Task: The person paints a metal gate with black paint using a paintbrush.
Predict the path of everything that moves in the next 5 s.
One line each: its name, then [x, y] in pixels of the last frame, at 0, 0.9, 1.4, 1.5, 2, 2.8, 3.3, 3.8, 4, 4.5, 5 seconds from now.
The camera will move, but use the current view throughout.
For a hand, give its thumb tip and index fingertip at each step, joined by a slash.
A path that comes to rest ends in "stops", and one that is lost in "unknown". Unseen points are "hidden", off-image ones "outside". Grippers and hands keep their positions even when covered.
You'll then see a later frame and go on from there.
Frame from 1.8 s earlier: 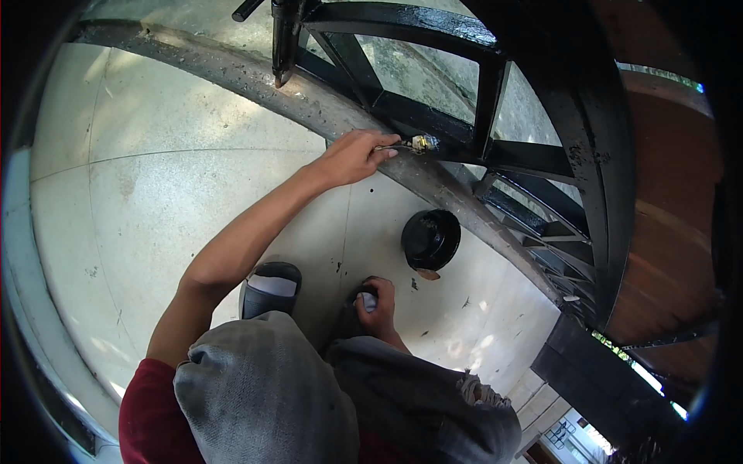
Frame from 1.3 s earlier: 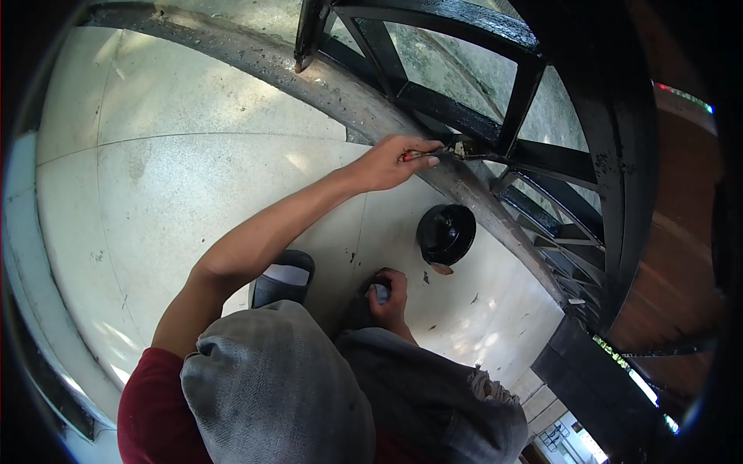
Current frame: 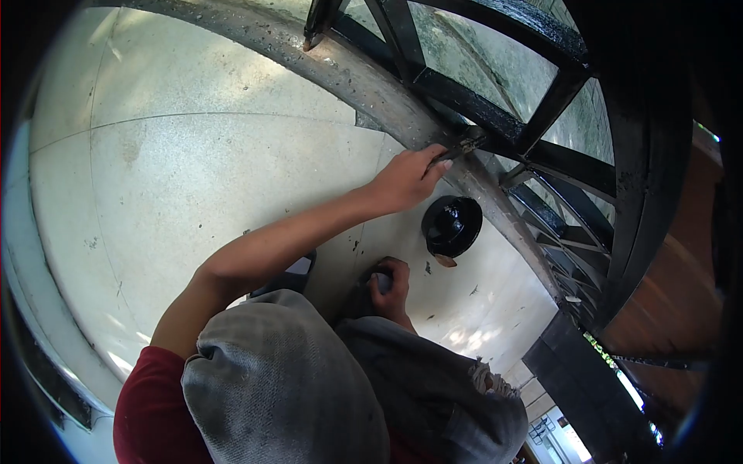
paintbrush with orange-tipped handle: [454, 152] [453, 176] [456, 148] [453, 156] [450, 154] [451, 152] [444, 155] [467, 154] [467, 146] [464, 144] [448, 160]
left hand: [447, 170]/[443, 161] [450, 182]/[439, 188] [445, 157]/[436, 160] [445, 162]/[434, 165] [437, 169]/[427, 173] [441, 161]/[433, 161] [433, 168]/[423, 171] [458, 165]/[448, 165] [458, 166]/[448, 167] [456, 145]/[449, 139] [442, 175]/[432, 176]

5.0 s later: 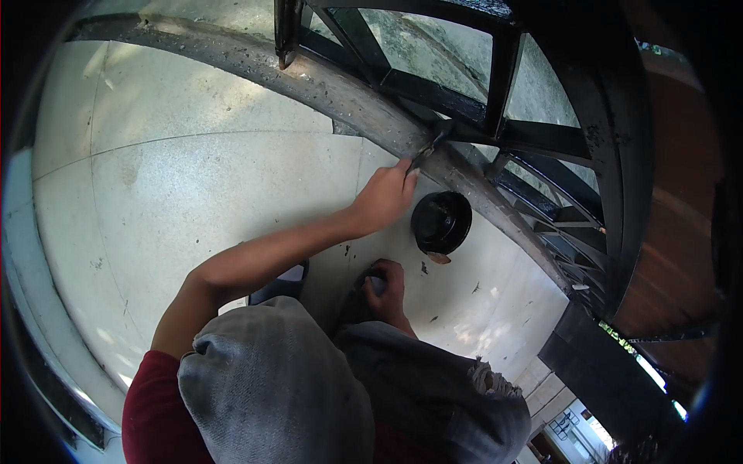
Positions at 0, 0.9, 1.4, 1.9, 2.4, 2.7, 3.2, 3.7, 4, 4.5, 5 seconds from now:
paintbrush with orange-tipped handle: [424, 154] [427, 131] [434, 138] [422, 145] [386, 190] [381, 195] [400, 203] [464, 229] [495, 256] [483, 242] [500, 249]
left hand: [419, 169]/[410, 172] [429, 143]/[422, 148] [429, 153]/[424, 153] [417, 159]/[416, 165] [371, 204]/[386, 219] [383, 225]/[388, 222] [335, 186]/[402, 220] [361, 201]/[380, 213] [347, 217]/[346, 186] unknown
right hand: [369, 278]/[377, 267] [369, 279]/[376, 268] [368, 279]/[376, 268] [369, 279]/[377, 268] [377, 252]/[374, 250] [361, 250]/[363, 247] [396, 257]/[375, 254] [473, 272]/[474, 259] [503, 267]/[510, 264] [491, 245]/[496, 244] [517, 256]/[519, 254]

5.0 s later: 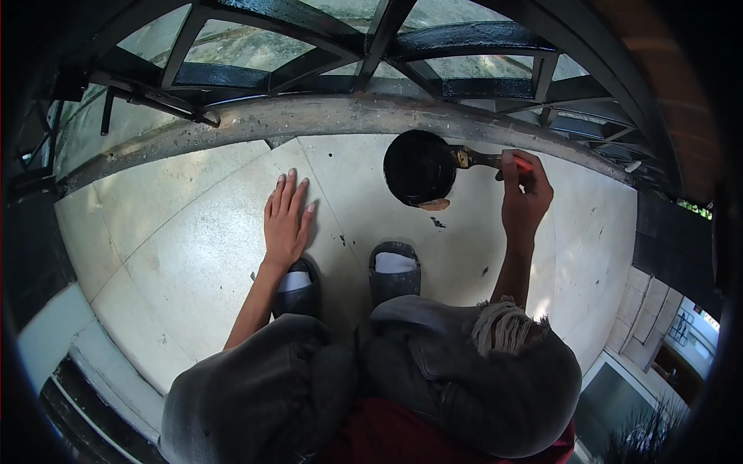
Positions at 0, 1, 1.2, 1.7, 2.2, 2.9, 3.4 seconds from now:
paintbrush with orange-tipped handle: [471, 159] [466, 167] [467, 167] [468, 168] [479, 171] [443, 124] [411, 108]
right hand: [496, 156]/[500, 153] [499, 168]/[501, 164] [492, 168]/[493, 167] [481, 161]/[487, 164] [517, 171]/[504, 175] [464, 137]/[449, 129] [411, 125]/[422, 117]

